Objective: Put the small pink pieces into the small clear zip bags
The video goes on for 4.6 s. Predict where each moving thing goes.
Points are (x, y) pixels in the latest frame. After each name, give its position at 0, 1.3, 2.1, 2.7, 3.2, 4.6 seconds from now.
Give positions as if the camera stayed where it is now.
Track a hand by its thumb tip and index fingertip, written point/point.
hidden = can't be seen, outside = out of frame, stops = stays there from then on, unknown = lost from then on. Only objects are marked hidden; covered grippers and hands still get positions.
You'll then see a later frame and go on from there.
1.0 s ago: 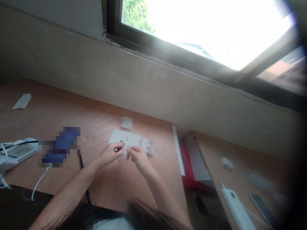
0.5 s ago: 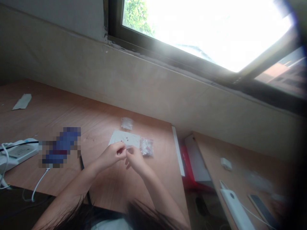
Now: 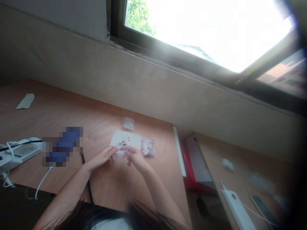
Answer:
small clear zip bag: (120, 155) (116, 145) (120, 146) (128, 152) (126, 160) (127, 153)
left hand: (117, 148)/(117, 152) (112, 145)/(111, 150) (116, 147)/(115, 154) (117, 144)/(119, 145) (125, 146)/(122, 151) (125, 143)/(125, 149)
right hand: (126, 151)/(123, 149) (124, 149)/(124, 150) (125, 150)/(124, 147) (136, 144)/(135, 142) (134, 149)/(134, 152) (132, 143)/(131, 149)

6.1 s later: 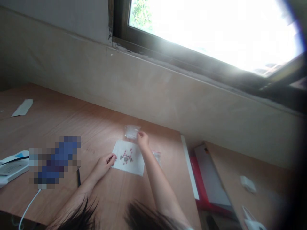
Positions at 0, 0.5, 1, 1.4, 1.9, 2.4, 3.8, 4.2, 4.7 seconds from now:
small clear zip bag: hidden (153, 163) (145, 167) (136, 171) (132, 174) (135, 175) (130, 167) (121, 163) (116, 162)
left hand: (116, 157)/(117, 159) (116, 158)/(116, 161) (122, 162)/(124, 158) (130, 172)/(130, 174) (133, 176)/(128, 179) (138, 176)/(131, 180) (128, 164)/(126, 165) (113, 160)/(111, 165) (109, 159)/(108, 162)
right hand: (140, 134)/(138, 133) (157, 169)/(154, 168) unknown

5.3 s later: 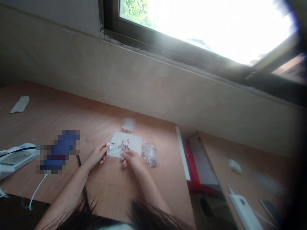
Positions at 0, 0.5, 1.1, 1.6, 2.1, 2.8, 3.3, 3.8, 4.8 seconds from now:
small clear zip bag: (116, 150) (116, 150) (116, 151) (117, 152) (117, 152) (119, 148) (119, 149) (119, 149) (126, 150)
left hand: (110, 146)/(110, 148) (113, 144)/(113, 146) (113, 144)/(112, 149) (113, 145)/(112, 149) (113, 146)/(111, 149) (113, 147)/(112, 151) (113, 147)/(111, 153) (114, 147)/(113, 153) (116, 149)/(117, 149)
right hand: (123, 154)/(124, 154) (123, 154)/(124, 154) (123, 154)/(124, 155) (123, 154)/(124, 154) (123, 154)/(124, 155) (127, 152)/(127, 153) (126, 152)/(126, 153) (126, 153)/(126, 150) (136, 149)/(136, 149)

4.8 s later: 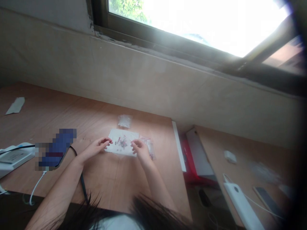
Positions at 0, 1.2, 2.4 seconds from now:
small clear zip bag: (122, 144) (120, 159) (120, 156)
left hand: (111, 144)/(113, 144) (120, 147)/(119, 151) (118, 144)/(116, 149)
right hand: (132, 143)/(132, 143) (127, 147)/(127, 150) (127, 150)/(126, 153)

